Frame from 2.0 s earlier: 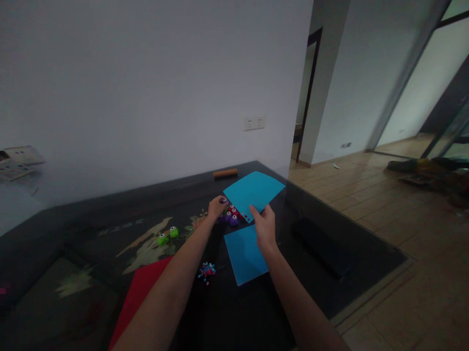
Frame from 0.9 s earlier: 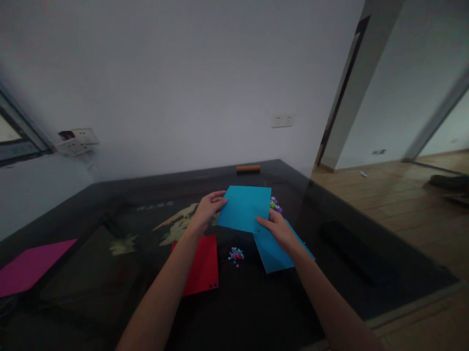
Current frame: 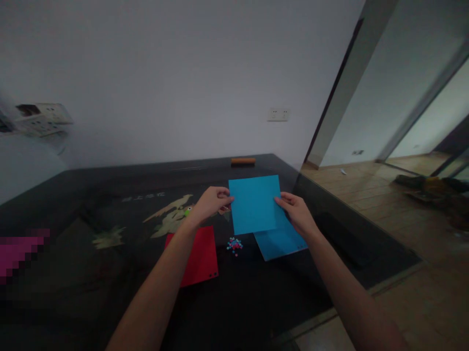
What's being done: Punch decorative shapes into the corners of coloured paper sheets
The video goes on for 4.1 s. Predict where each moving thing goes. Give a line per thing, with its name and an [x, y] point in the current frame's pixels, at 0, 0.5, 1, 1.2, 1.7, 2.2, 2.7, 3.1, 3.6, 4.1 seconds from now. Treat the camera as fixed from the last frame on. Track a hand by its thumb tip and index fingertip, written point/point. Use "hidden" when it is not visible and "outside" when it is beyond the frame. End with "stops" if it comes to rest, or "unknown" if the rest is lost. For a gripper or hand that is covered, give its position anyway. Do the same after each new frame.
blue paper sheet: [255, 205] [273, 216] [278, 228] [277, 231] stops
left hand: [237, 201]/[236, 202] [254, 212]/[251, 200] [259, 224]/[258, 226] [259, 227]/[259, 228] [252, 228]/[250, 221] [254, 225]/[249, 217] [253, 227]/[251, 217] [253, 227]/[251, 218] [256, 224]/[252, 215] [274, 261]/[279, 242]
right hand: [275, 199]/[272, 197] [288, 210]/[285, 205] [290, 216]/[287, 208] [290, 220]/[286, 210] [290, 223]/[285, 213] [290, 223]/[286, 214] [290, 222]/[288, 216] [290, 221]/[289, 220] [285, 213]/[282, 211] [280, 212]/[276, 210]

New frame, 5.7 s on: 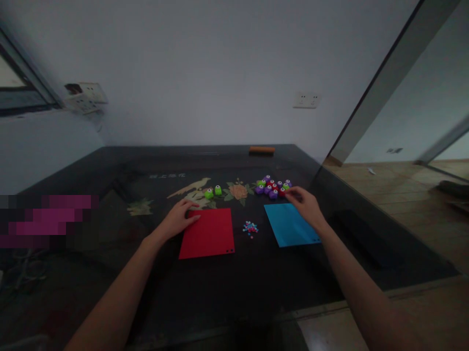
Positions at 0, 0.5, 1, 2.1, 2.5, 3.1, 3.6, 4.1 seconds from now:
red paper sheet: [209, 232] [209, 232] [209, 230] [208, 214] [211, 206] [208, 198] [186, 184] [187, 185]
left hand: [199, 215]/[200, 208] [201, 224]/[197, 209] [202, 222]/[200, 207] [193, 200]/[192, 196] [201, 208]/[204, 207] [203, 211]/[204, 211] [192, 197]/[193, 200] [194, 197]/[196, 201]
right hand: [286, 196]/[284, 194] [220, 222]/[223, 207] [221, 222]/[223, 207] [224, 209]/[228, 212] [228, 203]/[230, 206] [230, 195]/[232, 204] [229, 200]/[228, 206] [222, 192]/[225, 191]

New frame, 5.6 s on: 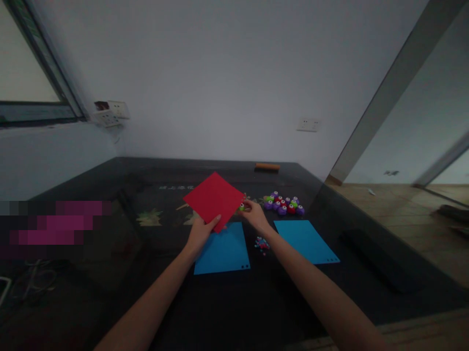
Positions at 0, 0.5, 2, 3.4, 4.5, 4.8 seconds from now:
red paper sheet: [215, 201] [232, 210] [230, 217] [235, 225] [233, 229] [233, 229]
green craft punch: [243, 207] [266, 230] [269, 230] [270, 232] stops
left hand: [222, 215]/[220, 213] [241, 229]/[238, 226] [242, 240]/[242, 243] [243, 244]/[242, 250] [238, 253]/[236, 250] [236, 256]/[235, 252]
right hand: [237, 212]/[237, 202] [264, 235]/[261, 223] [269, 232]/[265, 225] [268, 234]/[265, 226] [270, 231]/[269, 226] [270, 231]/[270, 226]

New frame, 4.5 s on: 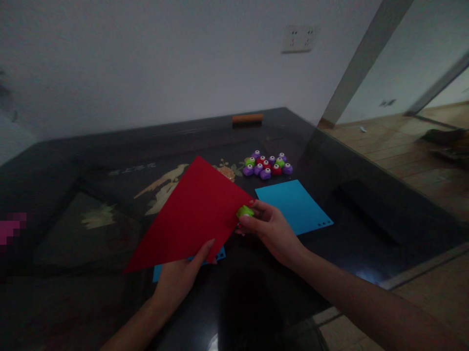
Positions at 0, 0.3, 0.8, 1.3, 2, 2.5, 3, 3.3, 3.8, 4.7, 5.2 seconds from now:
left hand: [206, 246]/[207, 239] [204, 251]/[206, 241] [206, 251]/[207, 242] [207, 246]/[209, 243] [206, 245]/[206, 238] [198, 253]/[204, 243] [199, 252]/[203, 239] [198, 255]/[205, 244] [200, 255]/[207, 245] [215, 248]/[214, 241] [215, 244]/[217, 250]

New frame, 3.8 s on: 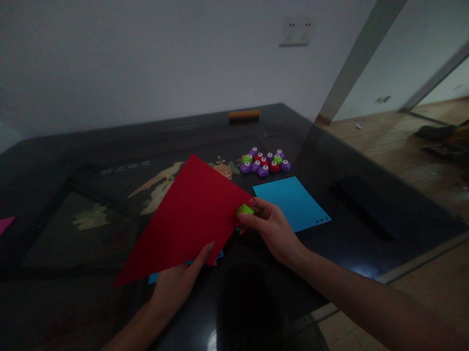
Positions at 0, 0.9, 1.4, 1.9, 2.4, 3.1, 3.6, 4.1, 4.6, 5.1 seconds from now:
red paper sheet: [193, 216] [190, 217] [192, 218] [186, 215] [178, 212] [177, 210] stops
left hand: [198, 255]/[204, 244] [213, 248]/[211, 240] [213, 243]/[215, 249] [208, 238]/[214, 245] [202, 235]/[205, 234] [200, 232]/[195, 218] stops
right hand: [237, 216]/[240, 209] [239, 214]/[241, 209] [238, 215]/[241, 208] [234, 221]/[236, 206] [236, 215]/[232, 205] [249, 193]/[238, 200] [235, 213]/[233, 215] unknown

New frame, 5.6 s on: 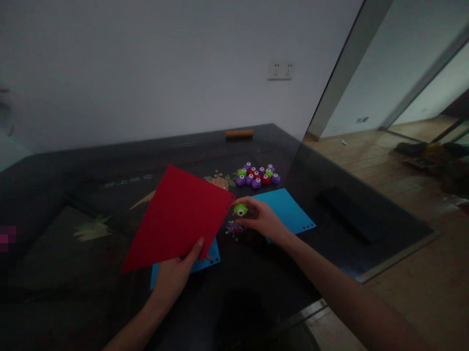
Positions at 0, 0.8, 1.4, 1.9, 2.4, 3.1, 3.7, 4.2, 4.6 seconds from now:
red paper sheet: [182, 216] [189, 206] [197, 209] [200, 209] [200, 210] [214, 214] [229, 220] [231, 220] [262, 202]
green craft punch: [240, 210] [256, 171] [261, 166] stops
left hand: [201, 238]/[201, 248] [199, 233]/[200, 241] [202, 235]/[203, 244] [204, 236]/[204, 245] [204, 236]/[205, 247] [210, 241]/[210, 236] [206, 235]/[209, 238] [208, 236]/[205, 226] [246, 216]/[241, 211]
right hand: [235, 222]/[232, 206] [254, 174]/[254, 166] [261, 161]/[262, 158] [260, 161]/[262, 159] [257, 162]/[258, 159] [255, 197]/[248, 197] [253, 211]/[251, 204] [257, 208]/[258, 205] [283, 191]/[282, 190]

